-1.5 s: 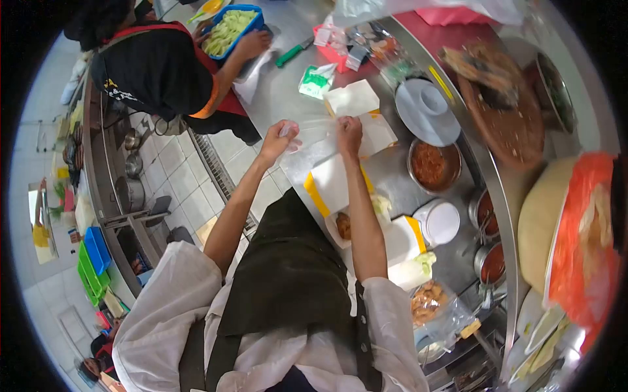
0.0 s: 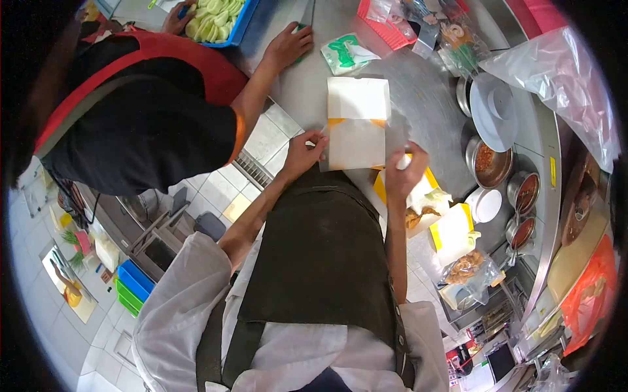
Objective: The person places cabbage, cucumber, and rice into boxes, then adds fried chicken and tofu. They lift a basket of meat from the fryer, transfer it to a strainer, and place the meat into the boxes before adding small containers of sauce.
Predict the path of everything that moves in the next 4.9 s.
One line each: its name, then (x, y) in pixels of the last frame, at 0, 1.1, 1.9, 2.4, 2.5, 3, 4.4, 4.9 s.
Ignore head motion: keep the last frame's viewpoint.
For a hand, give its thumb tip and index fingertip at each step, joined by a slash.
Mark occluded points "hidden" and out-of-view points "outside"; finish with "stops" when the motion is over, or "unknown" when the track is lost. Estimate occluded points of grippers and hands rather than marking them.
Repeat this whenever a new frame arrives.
small white and yellow takeout box: (357, 123) (343, 113) (325, 101) (364, 131) (370, 140) (359, 134) stops
metal tongs: hidden hidden hidden hidden (499, 273) (489, 298) (497, 284) (492, 301)
flat yellow fried tempeh slab: (498, 279) (498, 279) (498, 279) (498, 279) (498, 279) (498, 279) (501, 281) (495, 294)
left hand: (327, 140)/(326, 140) (342, 149)/(341, 136) (358, 142)/(349, 126) (426, 194)/(432, 191) (430, 208)/(435, 210) (495, 293)/(506, 293) (501, 291)/(505, 292) (477, 293)/(484, 293)
right hand: (396, 147)/(400, 141) (475, 292)/(478, 302) (504, 292)/(504, 291) (501, 270)/(503, 271) (502, 273)/(504, 273) (487, 302)/(486, 300) (496, 287)/(492, 286) (489, 305)/(483, 308)

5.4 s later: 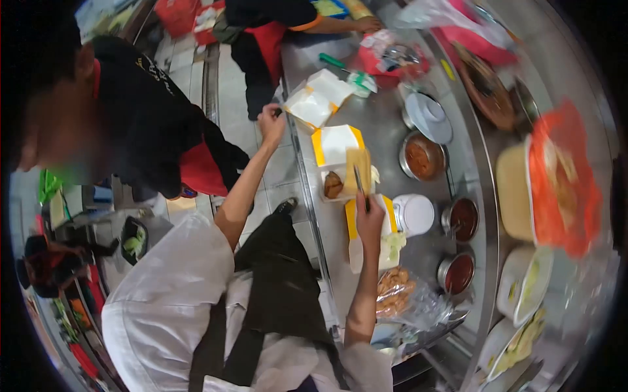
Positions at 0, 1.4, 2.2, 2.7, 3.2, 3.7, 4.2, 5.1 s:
metal tongs: (360, 184) (385, 180) (448, 351) hidden hidden hidden hidden hidden
flat yellow fried tempeh slab: (358, 171) (307, 111) stops
white paper tissue: hidden hidden (364, 78) (334, 25) (327, 61) (312, 101) (310, 95) (310, 96)
left hand: (284, 115)/(279, 107) (282, 102)/(281, 92) (361, 84)/(370, 74) (340, 27)/(344, 31) (316, 54)/(324, 64) (300, 82)/(300, 83) (303, 90)/(307, 89) (302, 92)/(308, 90)
right hand: (360, 196)/(361, 203) (382, 194)/(386, 201) (442, 335)/(438, 341) (372, 98)/(392, 96) (307, 60)/(311, 56) (305, 104)/(313, 100) (301, 105)/(308, 95) (299, 105)/(310, 96)

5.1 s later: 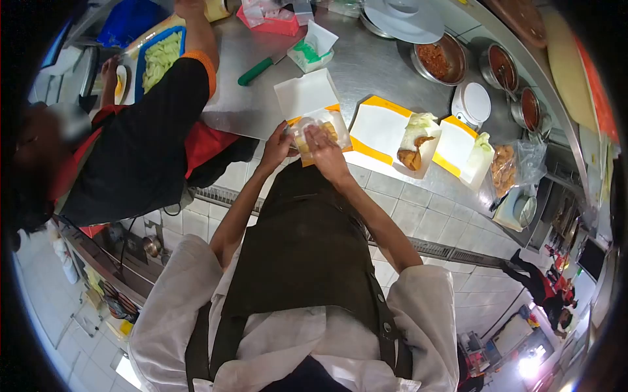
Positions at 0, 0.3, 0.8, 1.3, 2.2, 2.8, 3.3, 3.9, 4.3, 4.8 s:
white paper tissue: (307, 130) (327, 132) (421, 165) (417, 161) (433, 220) (338, 324) hidden hidden hidden hidden
left hand: (293, 134)/(287, 121) (296, 135)/(286, 121) (275, 188)/(254, 174) (258, 227)/(252, 217) (339, 195)/(329, 195) (417, 253)/(422, 243) (351, 202)/(354, 194) (465, 225)/(469, 222) (527, 184)/(535, 176) (542, 194)/(549, 188)
right hand: (314, 149)/(309, 131) (325, 146)/(323, 129) (419, 175)/(421, 166) (418, 172)/(419, 164) (424, 231)/(432, 226) (335, 325)/(333, 326) (346, 300)/(348, 298) (417, 299)/(415, 296) (522, 247)/(523, 244) (536, 138)/(540, 130)

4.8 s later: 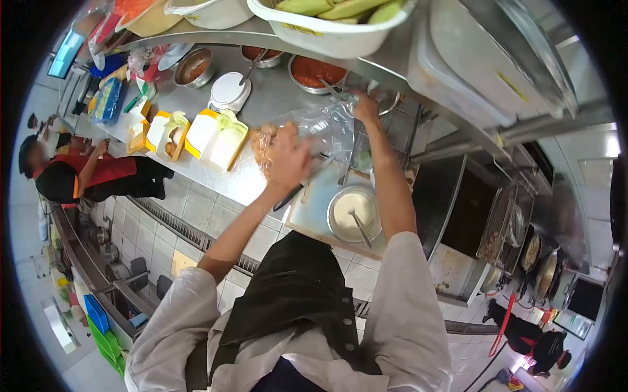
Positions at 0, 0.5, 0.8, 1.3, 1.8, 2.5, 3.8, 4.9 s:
round wire mesh strainer: (378, 96) (378, 96) (371, 97) (392, 109) (470, 287) (454, 361) (490, 318) (508, 310)
wire fryer basket with red handle: (504, 227) (504, 227) (504, 227) (504, 227) (504, 227) (512, 234) (513, 253) (515, 243)
fried meat pieces: hidden hidden hidden (492, 242) (492, 242) (498, 249) (481, 237) (478, 266)
left hand: (310, 154)/(315, 137) (340, 167)/(334, 142) (351, 148)/(345, 137) (326, 174)/(322, 153) (491, 364)/(492, 353) (500, 310)/(494, 316) (444, 318)/(442, 311) (446, 295)/(449, 289)
right hand: (351, 100)/(357, 87) (389, 167)/(405, 160) (359, 141)/(347, 143) (386, 178)/(380, 181) (437, 347)/(437, 345) (410, 386)/(403, 385) (465, 360)/(459, 357) (498, 354)/(492, 355)

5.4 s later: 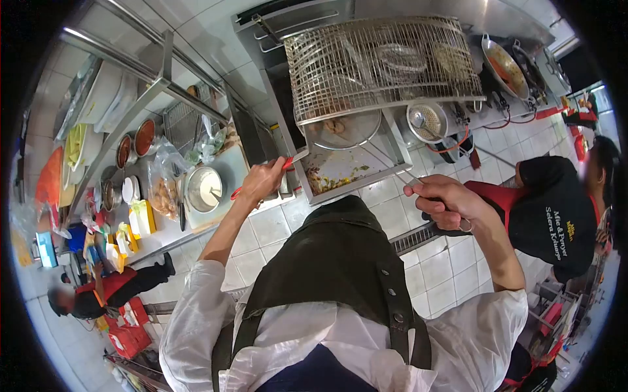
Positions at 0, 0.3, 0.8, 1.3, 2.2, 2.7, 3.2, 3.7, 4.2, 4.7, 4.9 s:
clear plastic bag of fried tofu: (165, 186) (165, 186) (165, 186) (165, 186) (165, 186) (165, 186) (162, 188) (138, 176) (149, 170) (157, 164) (151, 167)
round wire mesh strainer: (342, 119) (341, 116) (396, 148) (394, 149) (338, 169) (253, 187) (139, 155) (150, 135) (156, 134) (162, 131) (157, 135)
wire fryer basket with red handle: (383, 65) (370, 45) (337, 47) (324, 61) (332, 71) stops
fried meat pieces: (335, 123) (339, 117) (392, 147) (393, 144) (313, 173) (225, 198) (121, 170) (131, 145) (139, 144) (146, 141) (139, 143)
left hand: (282, 171)/(281, 162) (284, 160)/(284, 151) (315, 127)/(313, 140) (351, 103)/(354, 112) (306, 174)/(326, 166) (171, 248)/(172, 247) (157, 195)/(154, 191) (120, 183)/(122, 183) (138, 171)/(133, 167) (144, 159)/(140, 156) (138, 168)/(133, 161)
right hand: (418, 185)/(410, 197) (419, 190)/(410, 200) (421, 223)/(414, 224) (423, 218)/(418, 224) (369, 234)/(366, 239) (290, 255)/(289, 259) (166, 187)/(170, 191) (166, 164)/(168, 167) (171, 161)/(171, 164) (178, 162)/(179, 163) (170, 171)/(172, 173)

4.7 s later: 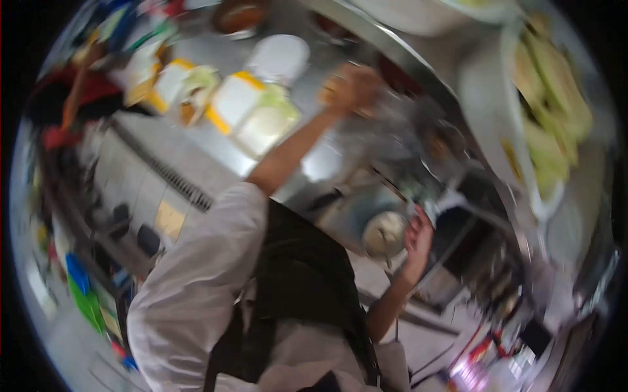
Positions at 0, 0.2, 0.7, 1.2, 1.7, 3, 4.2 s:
metal tongs: hidden hidden hidden (460, 177) (455, 210) (221, 148) (257, 135)
clear plastic bag of fried tofu: (361, 103) (353, 95) stops
round wire mesh strainer: (444, 147) (446, 157) (439, 162) (442, 161) (444, 178) (196, 131) (229, 119)
fried meat pieces: (441, 145) (442, 153) (433, 151) (435, 149) (441, 165) (192, 124) (235, 130)
left hand: (372, 91)/(374, 79) (354, 84)/(364, 71) (402, 198)/(404, 202) (403, 198)/(403, 195) (404, 215)/(406, 216) (178, 216)/(185, 216) (177, 200)/(178, 191)
right hand: (420, 211)/(416, 208) (413, 213)/(406, 209) (425, 201)/(421, 201) (440, 183)/(443, 185) (441, 227)/(453, 222) (227, 160)/(234, 147) (263, 152)/(268, 139)

